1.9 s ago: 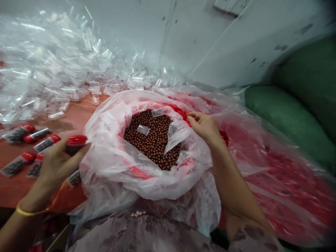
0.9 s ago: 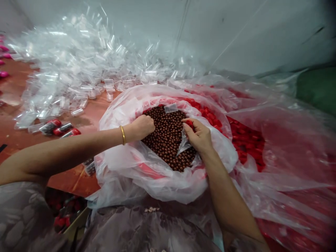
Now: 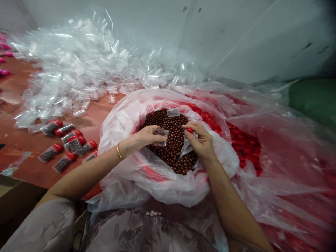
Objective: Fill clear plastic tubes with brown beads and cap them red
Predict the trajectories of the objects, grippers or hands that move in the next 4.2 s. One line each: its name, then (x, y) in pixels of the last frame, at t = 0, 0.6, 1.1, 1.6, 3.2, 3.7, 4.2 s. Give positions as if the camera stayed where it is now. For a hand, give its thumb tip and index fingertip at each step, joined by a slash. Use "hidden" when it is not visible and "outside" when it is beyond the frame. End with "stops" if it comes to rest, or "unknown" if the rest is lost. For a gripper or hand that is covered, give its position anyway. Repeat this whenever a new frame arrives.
clear plastic tube: (161, 136) (163, 133) (161, 132) (161, 135) (154, 146) hidden hidden
red plastic cap: (190, 130) (188, 131) (181, 137) (168, 129) (156, 144) hidden hidden
left hand: (170, 142)/(164, 136) (169, 142)/(168, 134) (171, 137)/(168, 133) (167, 143)/(165, 138) (159, 149)/(157, 149) unknown
right hand: (184, 131)/(181, 128) (193, 127)/(194, 129) (184, 140)/(186, 143) (174, 131)/(166, 125) unknown

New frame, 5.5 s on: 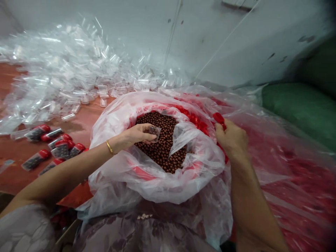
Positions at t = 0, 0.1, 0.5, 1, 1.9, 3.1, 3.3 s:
clear plastic tube: (153, 132) (152, 133) (150, 130) (150, 134) (148, 134) (99, 132) (81, 134)
red plastic cap: (219, 119) (212, 116) (164, 129) (156, 127) (153, 131) (99, 128) (84, 130)
left hand: (157, 139)/(159, 134) (155, 141)/(157, 135) (154, 136)/(156, 129) (159, 140)/(156, 135) (158, 139)/(152, 138) (110, 128)/(105, 132) (91, 133)/(85, 138)
right hand: (216, 125)/(215, 123) (207, 122)/(203, 119) (163, 135)/(163, 134) (162, 133)/(155, 121) (158, 140)/(150, 126) (162, 123)/(147, 123) (153, 128)/(141, 130)

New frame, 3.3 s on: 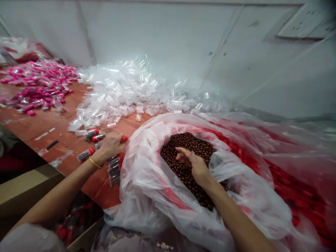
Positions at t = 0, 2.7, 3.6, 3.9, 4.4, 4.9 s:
bunch of empty clear tubes: hidden (189, 156) (196, 153) (193, 149) stops
clear plastic tube: hidden hidden hidden (200, 162) (210, 152) (189, 168)
left hand: (129, 142)/(123, 145) (173, 159)/(187, 149) (189, 166)/(190, 151) (210, 159)/(201, 156) (206, 131)/(196, 138) (188, 173)/(191, 176)
right hand: (190, 152)/(175, 150) (192, 140)/(194, 129) (202, 162)/(197, 156) (199, 170)/(193, 174) (206, 163)/(207, 176) (201, 147)/(204, 135)

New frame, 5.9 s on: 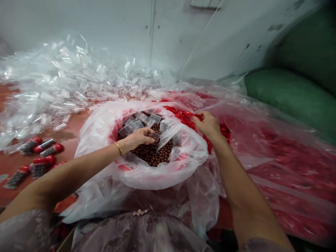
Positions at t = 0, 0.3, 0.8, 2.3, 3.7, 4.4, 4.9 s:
clear plastic tube: (153, 136) (148, 134) (139, 141) (141, 150) hidden hidden hidden
red plastic cap: (198, 117) (200, 123) (164, 130) (147, 145) hidden hidden (69, 154)
left hand: (156, 142)/(156, 137) (155, 144)/(156, 134) (146, 145)/(145, 139) (149, 153)/(145, 153) (86, 139)/(86, 134) (143, 146)/(139, 147) (155, 141)/(154, 139)
right hand: (194, 118)/(195, 116) (192, 123)/(196, 121) (155, 132)/(157, 131) (146, 143)/(143, 142) (179, 125)/(178, 122) (187, 128)/(185, 129) (184, 133)/(181, 126)

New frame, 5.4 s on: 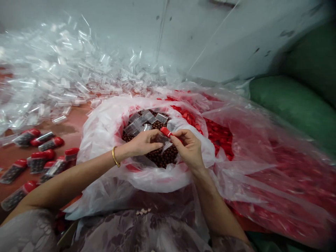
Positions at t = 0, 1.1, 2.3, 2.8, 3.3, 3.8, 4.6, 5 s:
clear plastic tube: (159, 139) (159, 136) hidden (72, 139) stops
red plastic cap: (166, 132) (167, 133) hidden (76, 132) stops
clear plastic tube: hidden hidden hidden hidden (154, 143) (157, 138) (158, 133) (163, 137)
red plastic cap: hidden hidden hidden (208, 123) (181, 128) (183, 130) (179, 125) (170, 131)
left hand: (165, 147)/(165, 141) (166, 141)/(162, 140) unknown
right hand: (171, 136)/(174, 136) (167, 143)/(163, 125) (199, 121)/(195, 121) (206, 128)/(205, 128) (183, 136)/(181, 131) (186, 135)/(184, 134) (177, 131)/(172, 131) (173, 135)/(165, 128)

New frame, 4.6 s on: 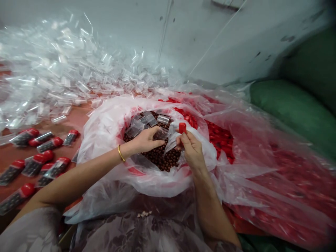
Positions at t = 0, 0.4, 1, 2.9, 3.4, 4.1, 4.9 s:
clear plastic tube: (160, 136) (166, 140) (165, 145) (52, 160) hidden hidden hidden
red plastic cap: (182, 128) (173, 134) (171, 142) (56, 158) hidden hidden hidden
clear plastic tube: hidden hidden hidden (151, 141) (149, 138) (160, 147) (161, 132)
red plastic cap: hidden hidden hidden (201, 121) (197, 124) (190, 129) (184, 131)
left hand: (165, 142)/(167, 136) (170, 147)/(171, 143) (172, 153)/(169, 150) (76, 148)/(80, 139) (152, 132)/(141, 132) (163, 146)/(158, 148) (168, 141)/(166, 132)
right hand: (180, 134)/(175, 133) (176, 138)/(168, 130) (174, 144)/(164, 146) (200, 124)/(197, 123) (190, 129)/(188, 128) (185, 132)/(183, 133) (179, 135)/(176, 133)

